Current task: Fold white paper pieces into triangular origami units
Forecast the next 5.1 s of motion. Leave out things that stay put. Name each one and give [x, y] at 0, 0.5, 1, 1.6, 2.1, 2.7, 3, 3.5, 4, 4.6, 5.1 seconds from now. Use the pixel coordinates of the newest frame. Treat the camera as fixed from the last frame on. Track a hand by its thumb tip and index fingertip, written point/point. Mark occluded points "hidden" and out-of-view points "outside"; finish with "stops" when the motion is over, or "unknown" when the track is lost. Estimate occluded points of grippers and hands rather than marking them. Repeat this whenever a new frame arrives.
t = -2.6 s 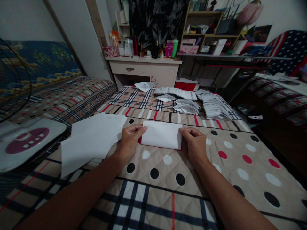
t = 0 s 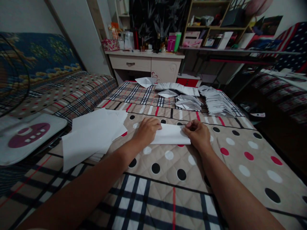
white folded paper sheet: [170, 135] [169, 135] [173, 136] [168, 136] [161, 133] [165, 135] [175, 133] [163, 136] [176, 120] [175, 126] [173, 125]
left hand: [157, 129]/[162, 130] [161, 141]/[163, 130] [159, 128]/[158, 123] [166, 139]/[168, 130] [196, 146]/[189, 127] [159, 138]/[160, 125] [158, 137]/[160, 125] [166, 132]/[162, 122] [170, 120]/[166, 119] [168, 121]/[166, 124] [165, 120]/[163, 118]
right hand: [184, 129]/[187, 128] [189, 122]/[186, 119] [137, 136]/[150, 120] [176, 143]/[177, 130] [177, 147]/[176, 131] [168, 143]/[167, 129] [158, 145]/[159, 129] [167, 143]/[173, 128] [186, 127]/[194, 118] [190, 128]/[193, 118] [183, 130]/[180, 127]

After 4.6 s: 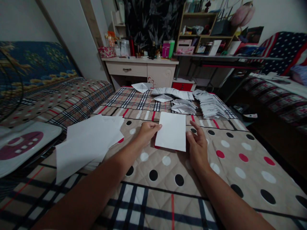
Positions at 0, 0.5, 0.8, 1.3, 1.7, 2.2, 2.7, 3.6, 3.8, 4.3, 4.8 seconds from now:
white folded paper sheet: [172, 131] [170, 130] [170, 131] [167, 131] [167, 136] [168, 139] [171, 142] [170, 143] [170, 143] [170, 145] [168, 148]
left hand: [164, 125]/[163, 129] [161, 125]/[160, 122] [162, 132]/[164, 125] [156, 132]/[162, 134] [157, 129]/[161, 128] [160, 130]/[161, 129] [166, 130]/[162, 123] [164, 124]/[162, 125] [164, 124]/[161, 126] [164, 127]/[159, 122] [161, 132]/[164, 131]
right hand: [185, 132]/[189, 122] [179, 134]/[177, 132] [179, 135]/[178, 132] [176, 139]/[173, 136] [178, 142]/[172, 141] [185, 132]/[185, 127] [183, 133]/[187, 126] [182, 133]/[184, 127] [182, 132]/[183, 127] [184, 131]/[185, 125] [184, 135]/[184, 131]

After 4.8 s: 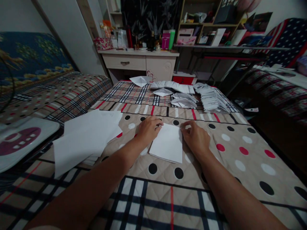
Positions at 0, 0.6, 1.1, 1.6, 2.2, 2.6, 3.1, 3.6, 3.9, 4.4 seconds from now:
white folded paper sheet: [167, 142] [167, 144] [166, 143] [166, 140] [172, 131] stops
left hand: [161, 126]/[164, 125] [164, 140]/[166, 130] [160, 129]/[165, 129] [159, 132]/[165, 136] [164, 140]/[167, 131] [165, 133]/[161, 135] [163, 130]/[157, 133] stops
right hand: [184, 129]/[184, 125] [185, 144]/[170, 134] [181, 154]/[164, 145] [173, 150]/[167, 146] [179, 134]/[176, 136] [179, 134]/[182, 141] [182, 132]/[182, 136] stops

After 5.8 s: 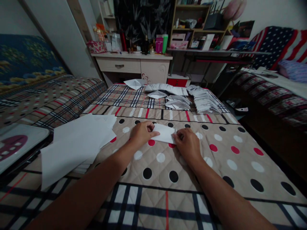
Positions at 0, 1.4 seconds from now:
white folded paper sheet: [164, 134] [169, 131]
left hand: [158, 133]/[153, 131] [161, 126]/[158, 127]
right hand: [175, 134]/[176, 137] [182, 127]/[185, 129]

